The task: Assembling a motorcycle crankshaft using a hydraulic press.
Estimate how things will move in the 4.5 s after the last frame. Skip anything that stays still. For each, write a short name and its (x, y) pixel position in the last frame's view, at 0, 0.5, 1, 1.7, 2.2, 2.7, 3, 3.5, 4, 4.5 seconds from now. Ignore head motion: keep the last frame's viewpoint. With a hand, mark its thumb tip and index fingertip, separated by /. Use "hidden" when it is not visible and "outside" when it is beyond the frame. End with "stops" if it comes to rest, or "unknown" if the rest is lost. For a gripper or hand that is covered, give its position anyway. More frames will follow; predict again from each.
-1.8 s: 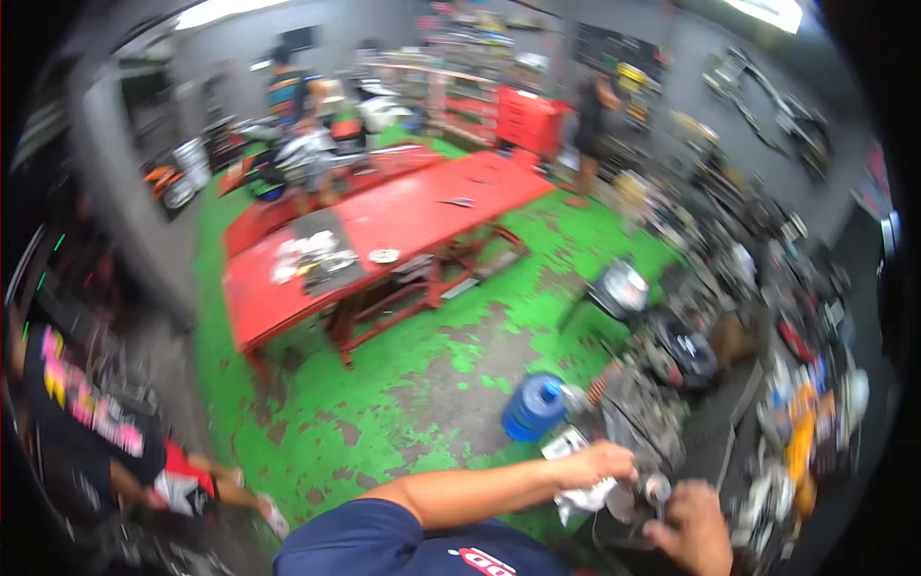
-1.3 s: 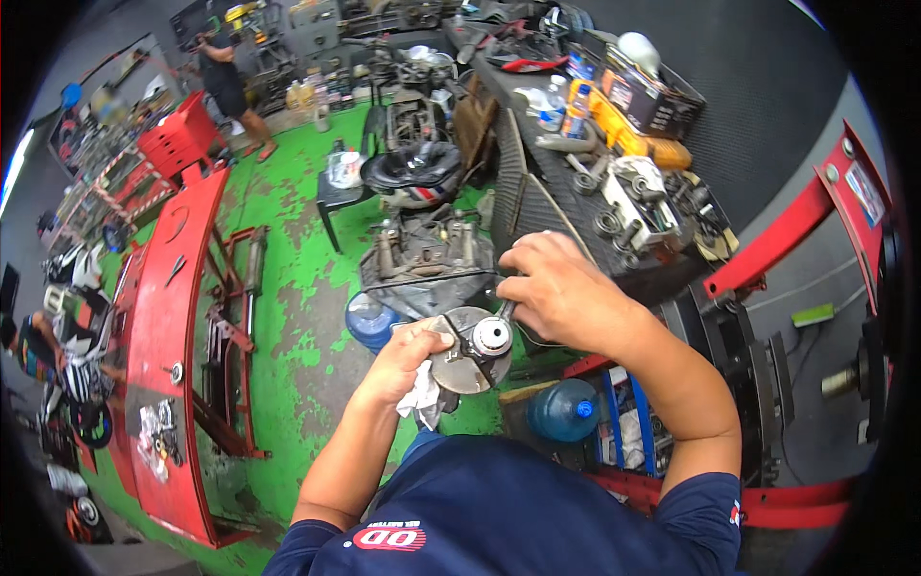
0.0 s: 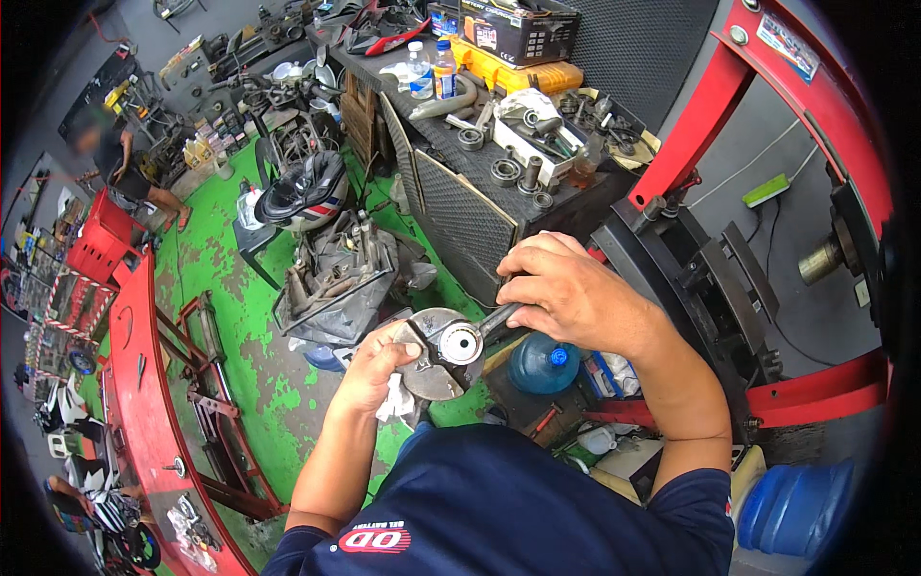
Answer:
crankshaft half with connecting rod: (443, 353) (459, 347) (462, 344) (478, 293) (491, 286) (497, 298) (488, 328) (420, 395) (267, 483) (227, 559)
white rag: (396, 400) (422, 396) (427, 393) (465, 356) (474, 351) (488, 365) (477, 395) (419, 455) (289, 523) outside
left hand: (416, 349)/(436, 328) (438, 344)/(452, 328) (440, 344)/(457, 323) (455, 297)/(467, 290) (464, 293)/(478, 288) (477, 306)/(487, 299) (471, 340)/(473, 319) (394, 403)/(402, 372) (248, 486)/(258, 463) outside/(225, 560)
right hand: (521, 323)/(515, 301) (479, 340)/(485, 290) (502, 298)/(504, 277) (482, 375)/(469, 382) (488, 364)/(491, 383) (523, 360)/(516, 357) (557, 349)/(532, 332) (461, 357)/(430, 365) (261, 450)/(262, 464) (193, 470)/(191, 461)

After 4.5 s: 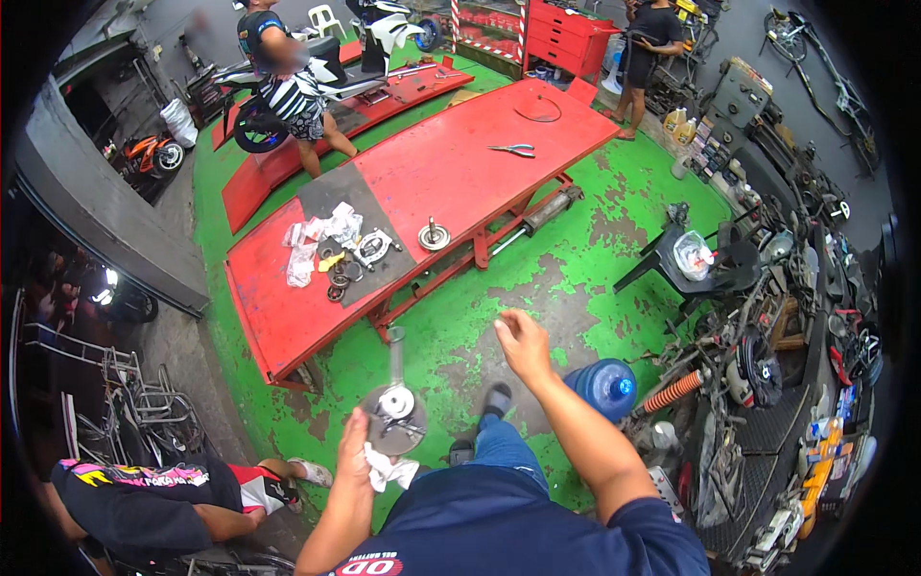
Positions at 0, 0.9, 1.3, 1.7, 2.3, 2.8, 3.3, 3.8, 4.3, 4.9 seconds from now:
crankshaft half with connecting rod: (393, 418) (335, 343) (331, 296) (449, 276) (647, 474) (694, 540) outside outside outside outside
crankshaft half without rod: (433, 236) (429, 241) (461, 234) (624, 375) outside hidden hidden hidden hidden hidden
white rag: (389, 469) (354, 380) (324, 334) (409, 304) (603, 480) (670, 534) outside outside outside outside
left hand: (352, 408)/(382, 402) (296, 336)/(323, 333) (299, 275)/(329, 283) (433, 236)/(456, 265) (673, 443)/(666, 463) (726, 516)/(707, 534) (721, 570)/outside outside outside outside
right hand: (497, 324)/(505, 314) (427, 262)/(441, 219) (453, 235)/(483, 222) (648, 401)/(636, 358) outside unknown

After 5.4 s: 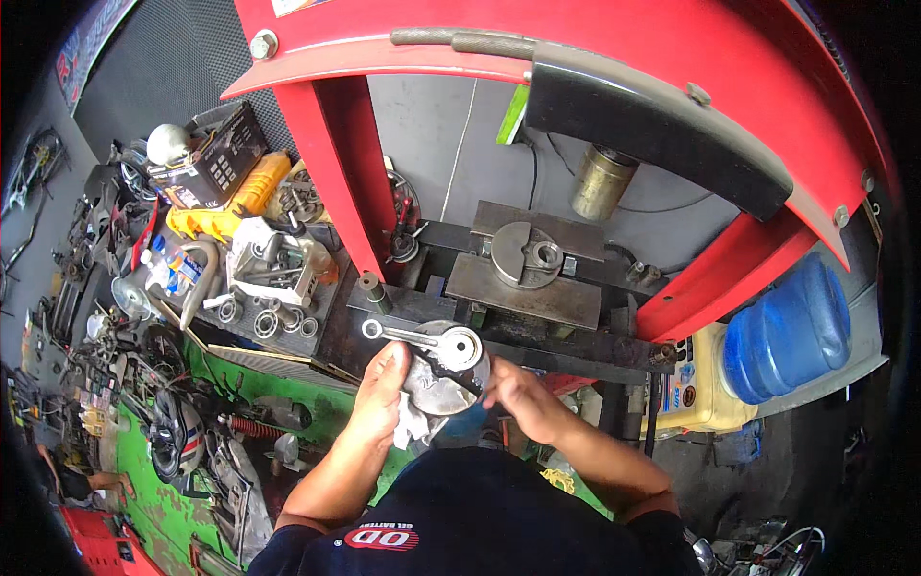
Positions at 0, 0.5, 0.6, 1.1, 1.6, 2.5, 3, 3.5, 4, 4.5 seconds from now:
crankshaft half with connecting rod: (445, 367) (468, 375) (469, 376) (459, 375) (457, 400) (511, 268) (523, 272) (535, 253) (532, 238) (526, 244)
white rag: (413, 423) (424, 424) (419, 424) (409, 419) hidden hidden hidden hidden hidden (528, 308)
left hand: (398, 343)/(433, 332) (430, 356)/(463, 348) (433, 364)/(464, 355) (441, 368)/(454, 347) (448, 418)/(478, 369) (497, 298)/(509, 255) (489, 313)/(519, 277) (508, 280)/(532, 250) (514, 272)/(505, 222) (528, 292)/(492, 232)
right hand: (509, 383)/(463, 361) (524, 342)/(454, 364) (523, 342)/(454, 368) (510, 338)/(448, 369) (505, 378)/(455, 387) (519, 275)/(502, 248) (520, 319)/(504, 249) (530, 297)/(517, 228) (528, 271)/(516, 213) (529, 279)/(516, 224)

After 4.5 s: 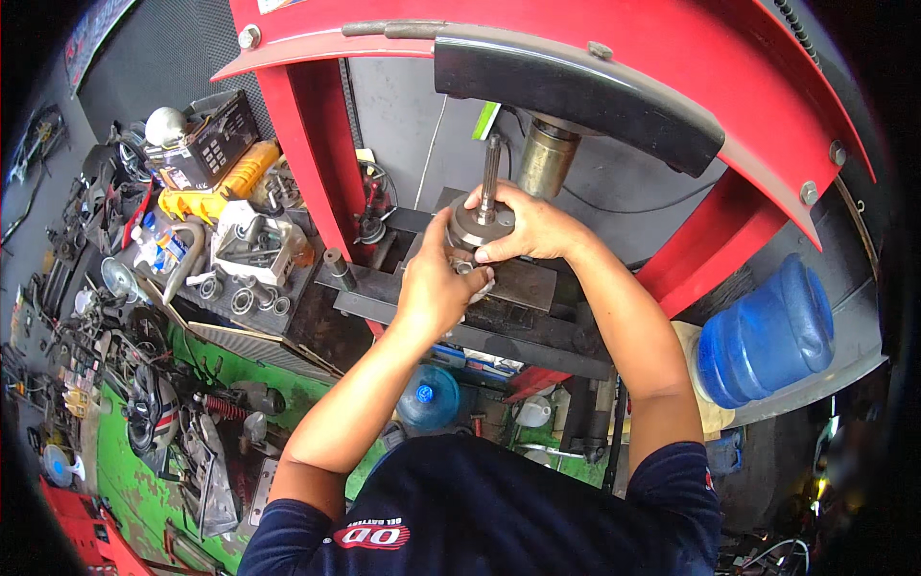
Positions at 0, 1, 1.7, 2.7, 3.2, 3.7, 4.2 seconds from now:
crankshaft half with connecting rod: (482, 226) (482, 223) (482, 222) (490, 224) (499, 222) stops
white rag: (482, 288) (471, 297) (474, 298) (354, 340) (348, 313) (342, 287) (330, 302)
left hand: (483, 272)/(450, 214) (465, 226)/(471, 243) (466, 229)/(473, 242) (363, 303)/(359, 313) (353, 273)/(329, 258) (340, 260)/(328, 250) (336, 275)/(326, 264)
right hand: (484, 259)/(475, 207) (505, 192)/(501, 208) (504, 200)/(497, 217) (513, 198)/(504, 213) (521, 196)/(516, 217) stops

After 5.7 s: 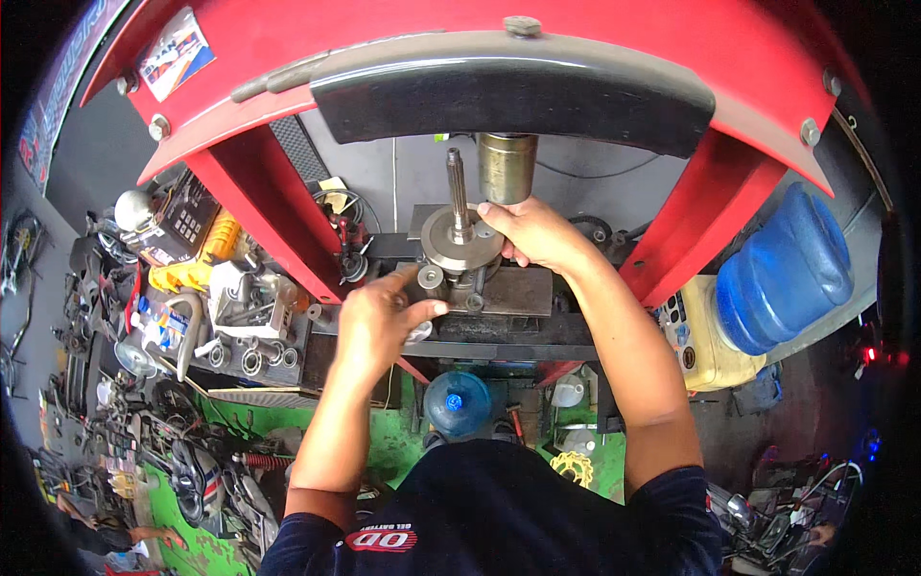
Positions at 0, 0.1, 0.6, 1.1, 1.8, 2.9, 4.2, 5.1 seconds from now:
crankshaft half with connecting rod: (460, 239) (459, 238) (453, 240) (440, 240) (439, 243) (441, 242) (458, 239) (450, 245)
white rag: (417, 330) (387, 320) (385, 287) (385, 288) (386, 292) (383, 296) (265, 344) (265, 344)
left hand: (439, 300)/(416, 274) (402, 263)/(400, 263) (418, 228)/(419, 245) (415, 228)/(418, 237) (415, 228)/(419, 239) (410, 220)/(414, 229) (337, 313)/(315, 296) (383, 242)/(393, 252)

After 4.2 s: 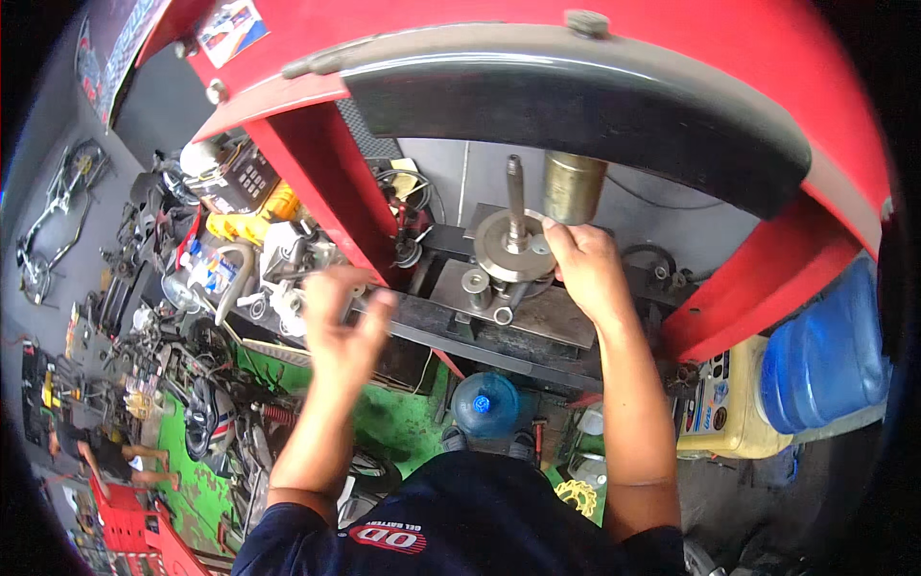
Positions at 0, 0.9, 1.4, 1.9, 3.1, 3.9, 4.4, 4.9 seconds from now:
left hand: (376, 298)/(357, 276) (436, 235)/(446, 247) (473, 235)/(476, 247) (474, 235)/(480, 247) (471, 231)/(474, 246) (460, 309)/(452, 286) (450, 308)/(448, 283) (462, 226)/(471, 252)

